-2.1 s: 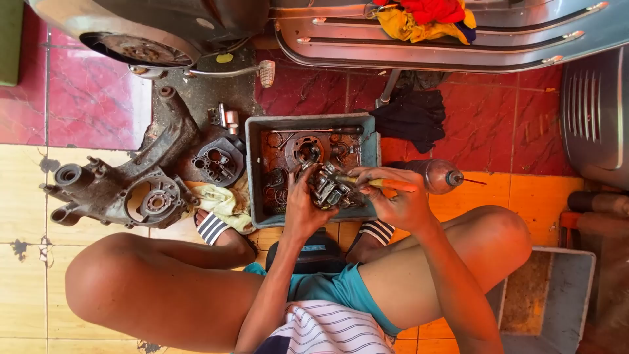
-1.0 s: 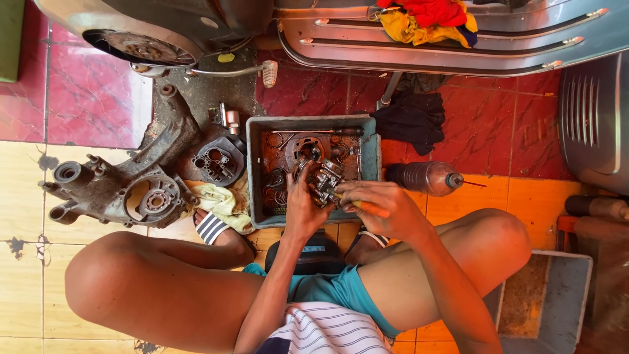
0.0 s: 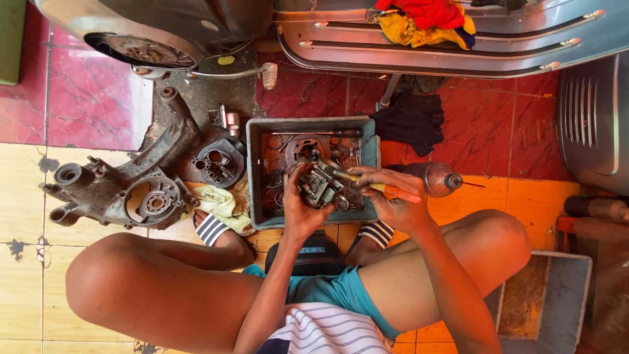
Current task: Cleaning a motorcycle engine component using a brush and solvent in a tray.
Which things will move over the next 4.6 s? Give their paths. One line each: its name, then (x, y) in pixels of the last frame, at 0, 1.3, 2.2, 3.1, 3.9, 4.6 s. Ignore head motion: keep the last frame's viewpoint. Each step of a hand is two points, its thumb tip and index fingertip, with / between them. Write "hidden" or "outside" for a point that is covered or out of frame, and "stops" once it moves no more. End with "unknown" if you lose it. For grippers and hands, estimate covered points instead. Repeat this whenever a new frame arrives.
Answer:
metal carburetor with hose: (320, 186) (305, 187) (304, 184) (308, 187) (309, 187) (307, 182)
paintbrush with orange-tipped wooden handle: (372, 186) (369, 191) (367, 192) (365, 198) (366, 192) (357, 207)
left hand: (335, 198)/(307, 163) (290, 193)/(304, 189) (276, 192)/(299, 173) (286, 190)/(304, 176) stops
right hand: (350, 185)/(357, 177) (354, 194)/(358, 193) (345, 191)/(349, 190) (345, 198)/(348, 199) (354, 187)/(352, 187) (347, 206)/(339, 203)

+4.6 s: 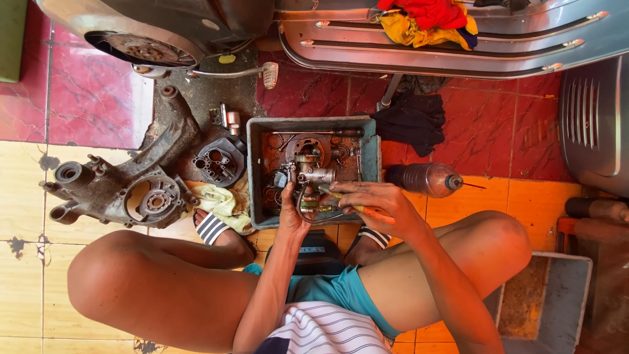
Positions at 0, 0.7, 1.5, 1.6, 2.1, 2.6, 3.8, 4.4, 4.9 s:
metal carburetor with hose: (308, 180) (308, 179) (305, 177) (306, 177) (308, 180) (303, 180) (317, 163) stops
paintbrush with orange-tipped wooden handle: (358, 206) (359, 201) (353, 210) (354, 207) (350, 203) (349, 185) (379, 189) (381, 191) (385, 179)
left hand: (290, 185)/(302, 173) (297, 190)/(298, 185) (292, 181)/(299, 179) (292, 181)/(301, 179) (297, 181)/(296, 191) (302, 187)/(295, 188) (311, 168)/(305, 157) (315, 173)/(308, 160) (318, 174)/(309, 162)
right hand: (348, 204)/(340, 201) (354, 200)/(345, 195) (347, 208)/(335, 203) (344, 205)/(331, 203) (340, 199)/(331, 197) (328, 186)/(328, 178) (353, 185)/(359, 176) (353, 185)/(356, 175) (357, 169)/(362, 166)

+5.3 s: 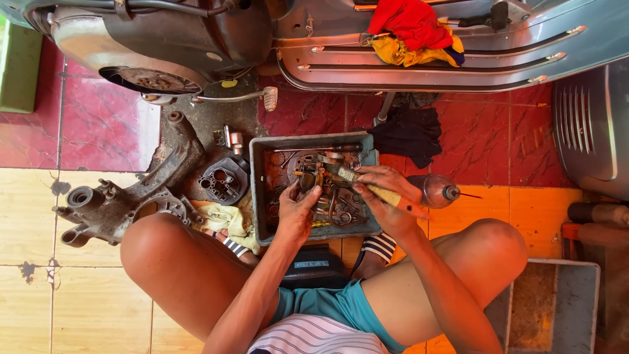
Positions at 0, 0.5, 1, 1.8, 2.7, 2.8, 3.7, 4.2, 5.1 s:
metal carburetor with hose: (318, 176) (319, 177) (317, 183) (323, 187) (305, 169) stops
paintbrush with orange-tipped wooden handle: (378, 191) (372, 196) (378, 190) (378, 187) (369, 191) (369, 193) (364, 203) (362, 201) (364, 194)
left hand: (321, 186)/(313, 177) (322, 186)/(313, 179) (329, 195)/(314, 183) (340, 204)/(319, 172) (313, 183)/(296, 169) (309, 182)/(293, 172) (299, 172)/(295, 172) (292, 170)/(288, 176) (292, 167)/(286, 177)
right hand: (356, 182)/(359, 178) (350, 189)/(350, 185) (358, 179)/(359, 173) (350, 181)/(350, 176) (341, 188)/(341, 183) (340, 188)/(342, 185) (332, 195)/(335, 190) (333, 194)/(336, 188) (334, 185)/(338, 184)

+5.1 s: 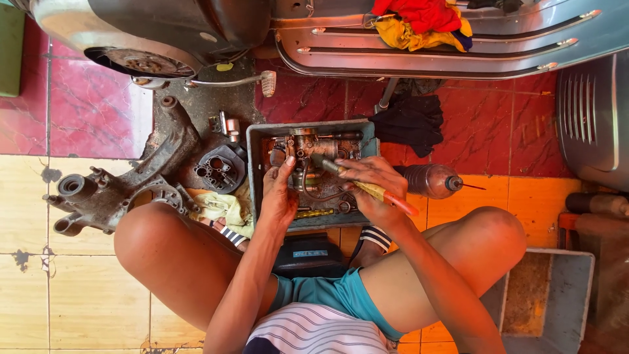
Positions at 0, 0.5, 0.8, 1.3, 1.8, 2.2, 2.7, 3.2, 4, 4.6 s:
metal carburetor with hose: (307, 156) (308, 157) (308, 157) (310, 161) (303, 157) (301, 156) (296, 160) (298, 166) (301, 169) (316, 173)
paintbrush with orange-tipped wooden handle: (368, 186) (372, 182) (374, 183) (370, 197) (357, 214) (354, 213) (393, 190) (378, 193) (375, 191) (371, 189)
left hand: (293, 156)/(286, 167) (289, 157)/(283, 166) (291, 155)/(288, 164) (288, 159)/(297, 160) (278, 158)/(295, 158) (270, 156)/(292, 150) (268, 152)/(294, 145) (266, 151)/(297, 141) (270, 166)/(296, 158) (291, 158)/(315, 162)
right hand: (337, 176)/(341, 175) (339, 180)/(347, 174) (341, 182)/(348, 175) (339, 197)/(340, 192) (341, 201)/(334, 199) (343, 205)/(331, 199) (372, 182)/(364, 183) (347, 190)/(347, 187) (343, 185)/(341, 180) (342, 178)/(343, 169)

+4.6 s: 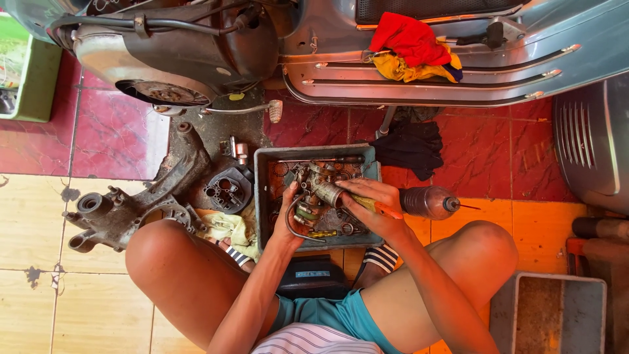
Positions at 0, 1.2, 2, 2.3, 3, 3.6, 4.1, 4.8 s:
paintbrush with orange-tipped wooden handle: (368, 204) (394, 182) (382, 187) (379, 193) (369, 204) (362, 205) (371, 198) (369, 202)
left hand: (293, 176)/(316, 179) (342, 207)/(324, 173) (317, 185)/(305, 185) (311, 177)/(302, 191) (308, 175)/(296, 189) (300, 171)/(286, 183) (299, 174)/(289, 190) (309, 174)/(294, 185)
right hand: (340, 193)/(341, 184) (365, 182)/(365, 188) (354, 188)/(358, 184) (352, 189)/(360, 185) (345, 195)/(355, 200) (339, 198)/(347, 203) (347, 188)/(350, 187) (351, 193)/(353, 193)

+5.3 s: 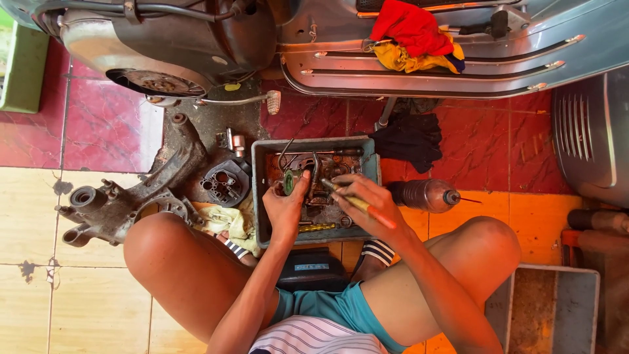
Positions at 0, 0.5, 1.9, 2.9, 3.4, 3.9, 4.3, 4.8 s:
paintbrush with orange-tipped wooden handle: (359, 204) (372, 184) (357, 205) (340, 220) (341, 216) (350, 207) (350, 209) (340, 223)
left hand: (308, 174)/(290, 178) (307, 176)/(290, 178) (294, 167)/(279, 180) (296, 169)/(277, 183) (297, 171)/(276, 182) (294, 167)/(277, 181) (291, 168)/(270, 181) (286, 163)/(269, 176)
right hand: (338, 197)/(345, 197) (348, 181)/(362, 179) (332, 200)/(338, 200) (324, 212)/(328, 209) (323, 210)/(326, 209) (330, 198)/(330, 196) (330, 201)/(330, 198) (321, 212)/(321, 208)

